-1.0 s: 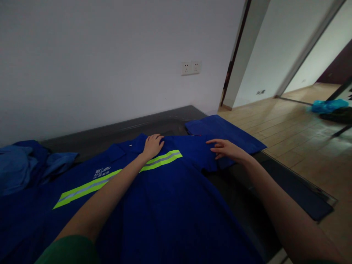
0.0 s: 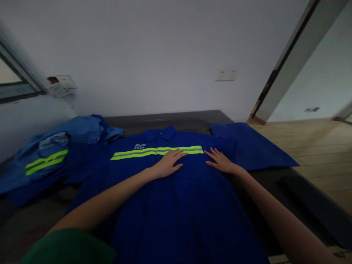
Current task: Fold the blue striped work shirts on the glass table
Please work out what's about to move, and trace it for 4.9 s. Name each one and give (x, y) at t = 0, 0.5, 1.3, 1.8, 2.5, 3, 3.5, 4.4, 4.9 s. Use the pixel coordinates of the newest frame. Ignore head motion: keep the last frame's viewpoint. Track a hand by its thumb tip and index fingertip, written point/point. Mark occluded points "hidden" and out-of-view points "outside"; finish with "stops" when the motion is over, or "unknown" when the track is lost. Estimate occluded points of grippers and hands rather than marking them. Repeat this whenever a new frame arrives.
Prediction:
dark blue work shirt with reflective stripe: (154, 187) (154, 187) (155, 200) (159, 198) (144, 212) stops
left hand: (181, 163)/(187, 153) (38, 255)/(56, 235) outside outside (105, 196)/(106, 183) (84, 186)/(88, 174) (86, 198)/(78, 197) (66, 259)/(84, 229) outside
right hand: (206, 162)/(205, 151) (228, 180)/(224, 175) outside/(271, 254) outside (163, 216)/(162, 199) (142, 207)/(141, 188) (144, 197)/(144, 180) outside/(133, 232) (149, 251)/(139, 229)

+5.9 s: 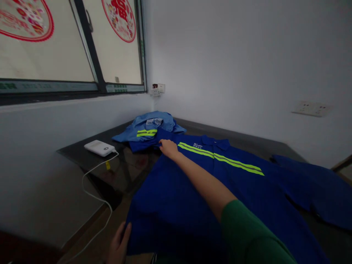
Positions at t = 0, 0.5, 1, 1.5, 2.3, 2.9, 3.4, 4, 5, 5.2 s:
dark blue work shirt with reflective stripe: (203, 192) (203, 186) (221, 198) (223, 198) (226, 197) (229, 197) (230, 201) (231, 203) stops
right hand: (161, 147)/(160, 144) (166, 138)/(163, 135) (212, 148)/(209, 142) (212, 144)/(210, 135) (227, 158)/(227, 146) (232, 161)/(228, 153) (191, 167)/(191, 159) (190, 166)/(192, 157) (208, 259)/outside outside

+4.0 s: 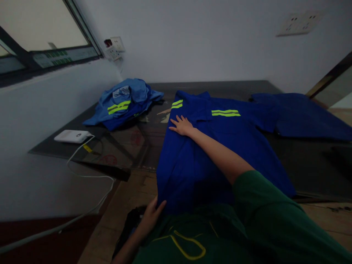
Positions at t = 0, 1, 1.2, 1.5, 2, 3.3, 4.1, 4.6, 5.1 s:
dark blue work shirt with reflective stripe: (208, 147) (214, 145) stops
left hand: (166, 201)/(167, 195) (192, 122)/(189, 116) (192, 120)/(189, 114) (191, 120)/(189, 114) (186, 119)/(183, 118) (195, 124)/(192, 125) (193, 125)/(190, 128) (191, 129)/(186, 134) (195, 130)/(196, 123)
right hand: (170, 128)/(171, 120) (191, 187)/(193, 192) (193, 192)/(193, 199) (192, 194)/(190, 202) (187, 153)/(194, 156) (188, 195)/(189, 196) (188, 201)/(194, 208) (184, 195)/(192, 199) (187, 193)/(194, 192)

